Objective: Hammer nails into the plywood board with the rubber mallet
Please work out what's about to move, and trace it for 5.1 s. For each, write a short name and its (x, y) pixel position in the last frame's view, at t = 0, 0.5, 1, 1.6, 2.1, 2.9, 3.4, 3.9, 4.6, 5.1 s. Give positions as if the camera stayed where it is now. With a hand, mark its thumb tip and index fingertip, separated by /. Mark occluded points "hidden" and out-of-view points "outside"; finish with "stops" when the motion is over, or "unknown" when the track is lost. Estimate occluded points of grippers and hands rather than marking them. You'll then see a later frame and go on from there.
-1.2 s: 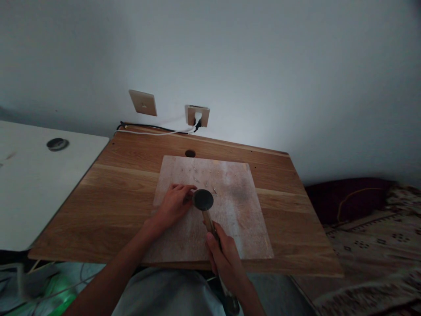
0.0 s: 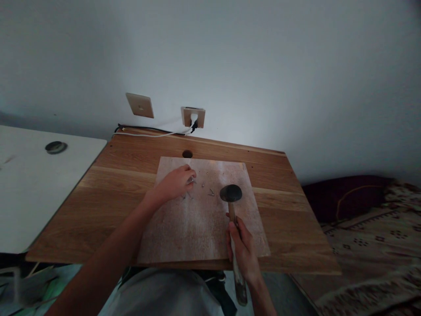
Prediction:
rubber mallet with wooden handle: (234, 228) (233, 228) (233, 229) (229, 232) (218, 232) (245, 232) (245, 232) (247, 234) (230, 234) (227, 233)
small metal nail: (194, 181) (200, 190) (200, 195) (200, 195) (199, 194) hidden hidden hidden hidden hidden
left hand: (189, 182)/(194, 181) (197, 193)/(199, 197) (195, 197)/(197, 203) (196, 197)/(204, 191) (195, 198)/(203, 187) (209, 197)/(209, 195) (205, 191)/(211, 187) (206, 197)/(208, 198) (204, 197)/(212, 188) (204, 197)/(212, 190)
right hand: (230, 221)/(225, 218) (230, 222)/(225, 229) (229, 223)/(224, 230) (225, 225)/(217, 222) (212, 229)/(206, 223) (242, 225)/(235, 219) (244, 225)/(235, 219) (246, 226)/(235, 222) (225, 228)/(216, 224) (223, 231)/(216, 229)

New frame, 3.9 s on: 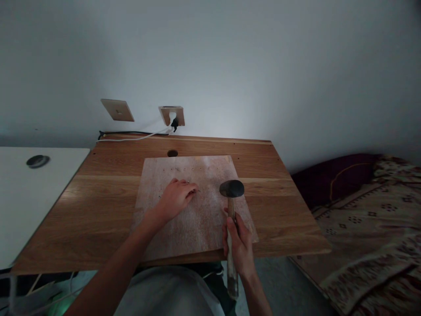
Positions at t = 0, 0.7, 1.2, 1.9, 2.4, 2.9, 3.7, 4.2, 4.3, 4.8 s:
rubber mallet with wooden handle: (232, 224) (214, 226) (212, 226) (234, 233) (234, 234) (234, 233) (226, 226) (218, 226) (220, 227) (235, 230)
left hand: (192, 193)/(196, 195) (191, 194)/(198, 184) (191, 194)/(198, 186) (197, 193)/(198, 191) (204, 194)/(205, 196) (200, 195)/(201, 198) (199, 194)/(206, 187) (198, 194)/(205, 187) (198, 195)/(205, 188) (178, 169)/(175, 169)
right hand: (228, 216)/(222, 214) (208, 220)/(202, 218) (207, 224)/(203, 223) (229, 225)/(226, 234) (230, 226)/(226, 236) (229, 227)/(226, 237) (220, 222)/(214, 222) (212, 222)/(207, 219) (214, 222)/(209, 219) (231, 222)/(225, 227)

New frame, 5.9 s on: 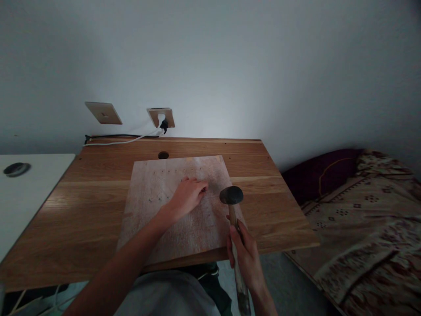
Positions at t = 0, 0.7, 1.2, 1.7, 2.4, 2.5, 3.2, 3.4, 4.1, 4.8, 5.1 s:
rubber mallet with wooden handle: (235, 233) (235, 232) (234, 233) (233, 233) (225, 225) (224, 225) (224, 227) (223, 227) (235, 230) (244, 232) (244, 234)
small metal nail: hidden hidden hidden hidden hidden hidden hidden (181, 182) (182, 180) (208, 181) (215, 186)
left hand: (203, 192)/(205, 195) (202, 191)/(203, 194) (201, 190)/(203, 195) (202, 192)/(205, 195) (203, 191)/(207, 186) (203, 191)/(207, 186) (201, 193)/(206, 188) (201, 193)/(206, 187) (175, 180)/(182, 181) (206, 184)/(211, 185) (212, 189)/(215, 190)
right hand: (231, 225)/(229, 236) (230, 225)/(227, 235) (229, 225)/(227, 237) (228, 225)/(226, 235) (219, 217)/(215, 220) (219, 218)/(215, 221) (218, 221)/(213, 223) (217, 221)/(213, 222) (231, 222)/(226, 229) (240, 223)/(234, 229) (240, 225)/(235, 232)

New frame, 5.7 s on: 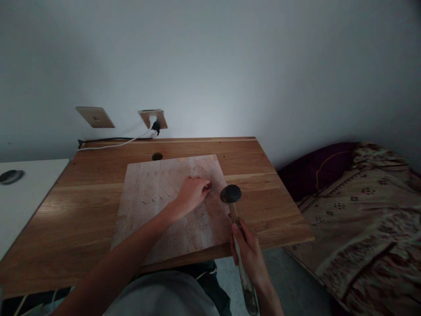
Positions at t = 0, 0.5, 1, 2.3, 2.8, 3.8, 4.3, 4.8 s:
rubber mallet with wooden handle: (237, 231) (234, 232) (230, 224) (227, 221) (227, 222) (235, 226) stops
left hand: (207, 190)/(210, 191) (207, 190)/(208, 191) (206, 190)/(212, 182) (206, 190)/(210, 185) (207, 191)/(210, 185) (211, 191)/(215, 191) (205, 187)/(209, 189) (202, 190)/(207, 193)
right hand: (232, 223)/(230, 232) (229, 223)/(226, 233) (224, 217)/(219, 223) (222, 214)/(216, 218) (223, 215)/(218, 222) (231, 217)/(227, 224) (232, 218)/(230, 230) (231, 218)/(229, 230)

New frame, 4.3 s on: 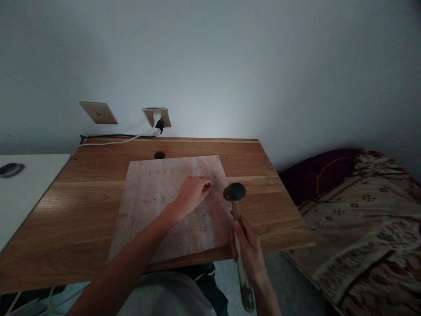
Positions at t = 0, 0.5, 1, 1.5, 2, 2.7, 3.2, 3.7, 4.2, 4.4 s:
rubber mallet with wooden handle: (238, 229) (238, 229) (236, 229) (231, 227) (226, 224) (227, 223) (229, 226) (229, 227) (227, 202) (221, 200)
left hand: (207, 188)/(211, 190) (204, 190)/(209, 193) (205, 192)/(209, 194) (206, 192)/(212, 184) (204, 192)/(210, 185) (205, 191)/(211, 185) (206, 193)/(211, 184) (205, 194)/(211, 184) (180, 195)/(185, 189) (129, 213)/(131, 205)
right hand: (234, 220)/(232, 232) (234, 220)/(231, 232) (232, 220)/(228, 231) (225, 218)/(222, 229) (220, 218)/(216, 221) (221, 217)/(215, 219) (225, 216)/(222, 226) (225, 217)/(223, 228) (221, 194)/(224, 193) (219, 192)/(218, 189)

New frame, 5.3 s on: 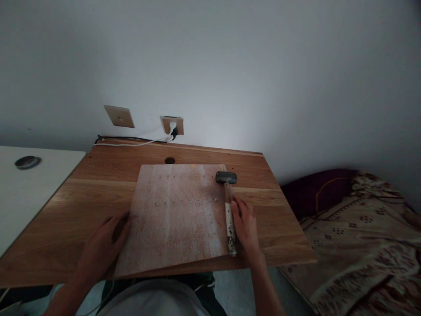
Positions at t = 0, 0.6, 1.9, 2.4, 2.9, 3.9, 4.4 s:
plywood board: (180, 213) (221, 209) (232, 210) (202, 211) (168, 210) stops
left hand: (129, 222)/(131, 214) (180, 213)/(181, 204) (192, 214)/(194, 209) (157, 215)/(157, 210) (116, 219)/(119, 212) (130, 194)/(133, 192) (152, 206)/(152, 203)
right hand: (235, 203)/(231, 197) (277, 221)/(272, 214) (283, 220)/(277, 213) (253, 222)/(249, 212) (219, 220)/(217, 210) (197, 190)/(196, 188) (176, 202)/(181, 198)

